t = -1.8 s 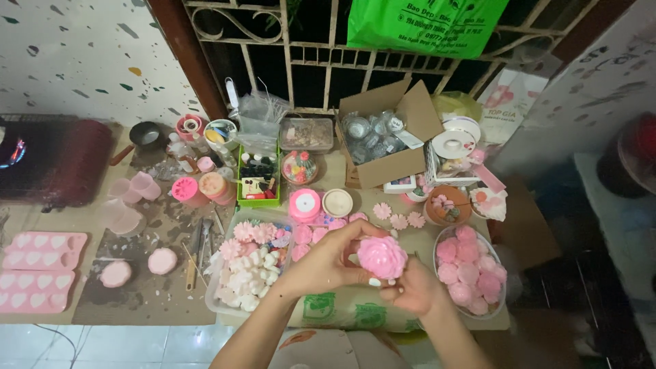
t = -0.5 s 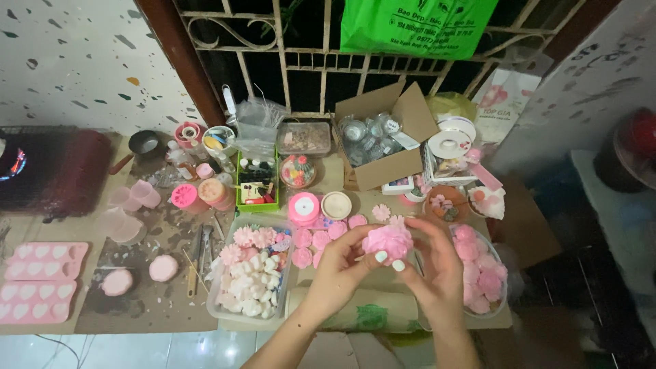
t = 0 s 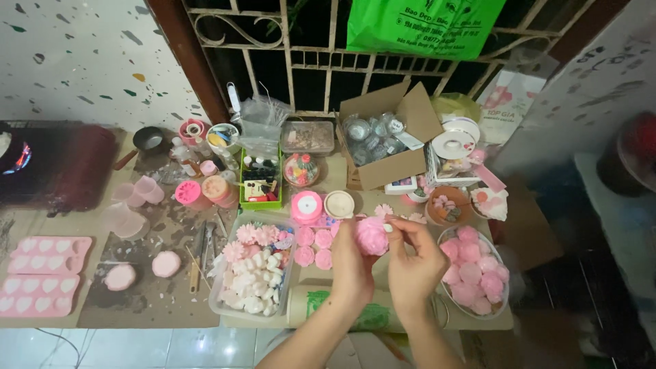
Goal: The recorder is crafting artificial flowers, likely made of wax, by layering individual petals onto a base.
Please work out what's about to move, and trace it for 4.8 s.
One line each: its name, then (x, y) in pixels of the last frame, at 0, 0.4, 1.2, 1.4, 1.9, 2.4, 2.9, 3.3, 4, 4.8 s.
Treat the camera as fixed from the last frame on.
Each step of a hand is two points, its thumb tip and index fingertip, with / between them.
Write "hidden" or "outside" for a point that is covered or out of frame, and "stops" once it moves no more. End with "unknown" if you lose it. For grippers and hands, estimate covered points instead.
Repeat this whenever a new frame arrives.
pink wax flower: (372, 236) (373, 237) (364, 252) (359, 253) (349, 245) (353, 266) (356, 267) (358, 270) (361, 262) (337, 244)
left hand: (350, 221)/(363, 219) (347, 209)/(357, 218) (357, 215)/(370, 243) (348, 210)/(356, 242) (341, 201)/(353, 231) (340, 202)/(360, 247) (331, 216)/(361, 254) (335, 223)/(362, 260) (364, 225)/(363, 236) (332, 200)/(331, 232)
right hand: (392, 228)/(394, 223) (414, 223)/(415, 221) (375, 244)/(374, 219) (375, 248)/(378, 225) (359, 276)/(373, 251) (371, 287)/(384, 270) (370, 290)/(379, 273) (373, 280)/(377, 279) (369, 253)/(363, 239) (368, 267)/(371, 250)

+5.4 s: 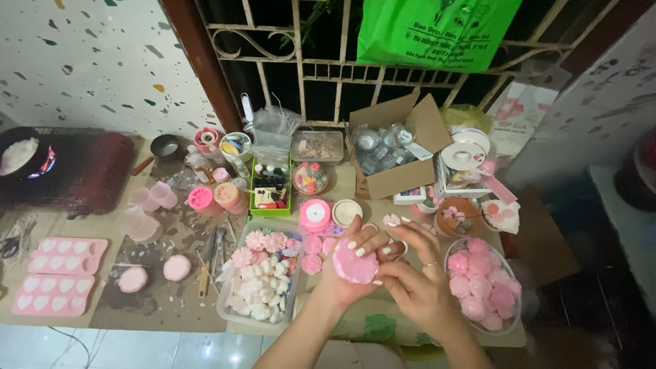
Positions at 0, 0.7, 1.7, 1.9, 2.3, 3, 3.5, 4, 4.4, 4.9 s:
pink wax flower: (355, 262) (360, 276) (390, 244) (393, 245) (409, 263) (407, 266) (457, 290) (494, 283) hidden hidden
roll of cling film with green print: (364, 322) (364, 322) (364, 322) (364, 322) (364, 322) (364, 322) (364, 322) (364, 322) (364, 322) (357, 304)
left hand: (354, 214)/(350, 249) (372, 234)/(368, 259) (372, 230)/(385, 231) (378, 235)/(391, 233) (392, 254)/(403, 248) (387, 250)/(404, 248) (389, 265)/(409, 279) (283, 277)/(300, 272) (277, 307)/(278, 303) (296, 295)/(291, 292)
right hand: (382, 274)/(384, 268) (381, 286)/(382, 279) (409, 258)/(402, 260) (401, 265)/(420, 239) (401, 280)/(428, 239) (400, 283)/(428, 248) (448, 297)/(463, 287) (479, 286)/(507, 276) (467, 296)/(471, 295) (406, 302)/(411, 299)

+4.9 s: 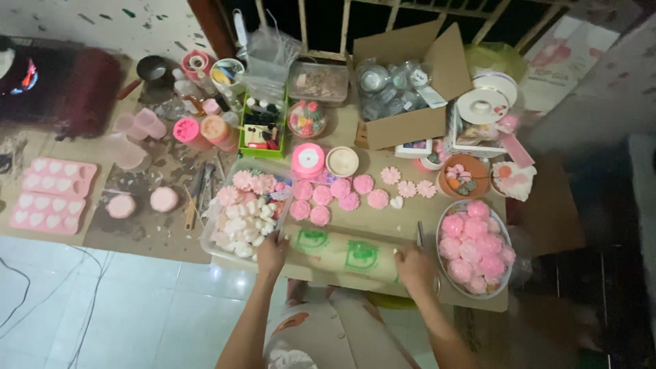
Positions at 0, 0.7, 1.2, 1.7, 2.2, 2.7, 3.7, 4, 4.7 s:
left hand: (283, 237)/(280, 233) (334, 252)/(334, 237) (337, 232)/(339, 229) (339, 233)/(340, 233) (340, 238)/(348, 233) (340, 240)/(350, 236) (340, 236)/(346, 232) (338, 228)/(340, 226) (338, 239)/(340, 220)
right hand: (393, 254)/(398, 251) (344, 240)/(343, 235) (361, 243)/(360, 236) (371, 247)/(369, 243) (359, 234)/(355, 239) (356, 246)/(357, 247) (361, 241)/(359, 242) (356, 244)/(352, 237) (356, 239)/(355, 235)

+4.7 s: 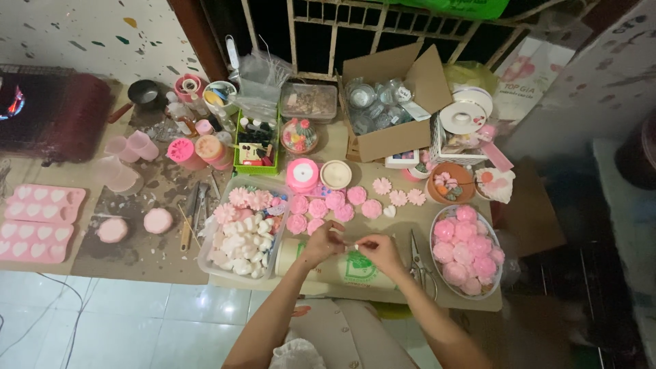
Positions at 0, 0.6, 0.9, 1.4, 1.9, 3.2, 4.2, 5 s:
pink wax flower: (316, 227) (316, 227) (316, 227) (316, 227) (316, 227) (316, 227) (327, 222) (381, 222)
left hand: (343, 250)/(343, 231) (346, 247)/(345, 235) (345, 248)/(346, 235) (346, 247)/(346, 235) (343, 245)/(342, 225) (343, 275)/(343, 273) (346, 280)/(343, 280) (352, 280)/(352, 275)
right hand: (359, 249)/(357, 245) (354, 249)/(352, 244) (356, 247)/(356, 243) (356, 249)/(356, 244) (358, 249)/(356, 239) (365, 230)/(363, 222) (327, 238)/(325, 215) (388, 229)/(386, 214)

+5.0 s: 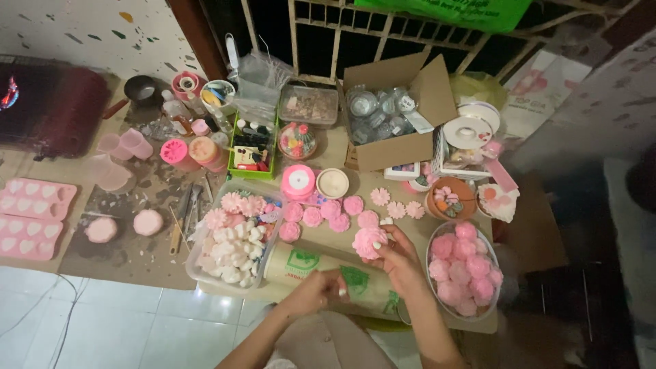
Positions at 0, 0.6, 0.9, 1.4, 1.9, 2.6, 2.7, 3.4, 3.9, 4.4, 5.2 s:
pink wax flower: (369, 242) (351, 255) (352, 257) (352, 254) (351, 251) (355, 249) (357, 249) (354, 258) (355, 257) stops
roll of cling film with green print: (333, 277) (335, 274) (334, 272) (334, 268) (334, 264) (342, 266) stops
metal scissors: (406, 279) (406, 279) (406, 279) (406, 279) (406, 279) (406, 279) (406, 279) (410, 285) (380, 327) (379, 299) (387, 288)
left hand: (339, 296)/(340, 291) (342, 246)/(347, 240) (337, 239)/(348, 231) (344, 228)/(347, 223) (347, 239)/(352, 229) (354, 266)/(358, 243) (355, 265)/(357, 245) (347, 262)/(349, 258) (350, 259)/(351, 255) (348, 260)/(350, 255) (347, 258)/(353, 250)
right hand: (379, 246)/(378, 229) (362, 251)/(352, 238) (361, 248)/(349, 240) (356, 268)/(356, 225) (356, 267)/(346, 243) (359, 263)/(358, 253) (361, 263)/(361, 254) (400, 309)/(420, 293) (388, 353)/(375, 360) (390, 297)/(367, 313) (397, 302)/(403, 286)

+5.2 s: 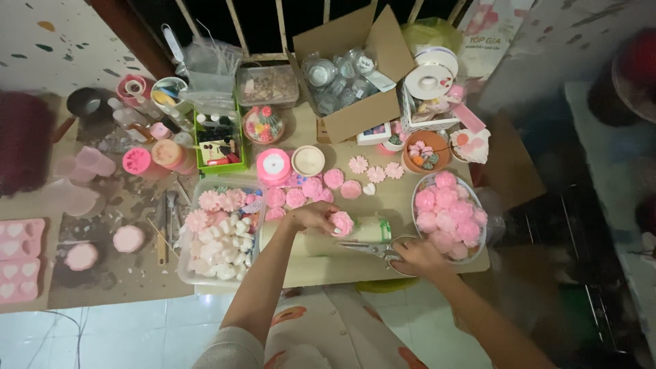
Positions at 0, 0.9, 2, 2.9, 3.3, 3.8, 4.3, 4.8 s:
pink wax flower: (340, 223) (339, 223) (351, 190) (357, 211) (358, 216) (360, 215) (360, 220) (357, 245)
metal scissors: (379, 250) (334, 251) (405, 239) (392, 269) (392, 269) (392, 269) (392, 269) hidden
left hand: (336, 231)/(341, 223) (333, 233)/(341, 222) (331, 189)/(339, 184) (338, 208)/(351, 203) (336, 211)/(351, 202) (344, 215)/(357, 201) (339, 215)/(358, 204) (342, 232)/(363, 229)
right hand: (392, 262)/(396, 246) (339, 272)/(351, 255) (399, 252)/(415, 248) (377, 224)/(379, 230) (390, 222)/(392, 230) (378, 213)/(376, 211) (374, 220)/(370, 214) (362, 246)/(369, 222)

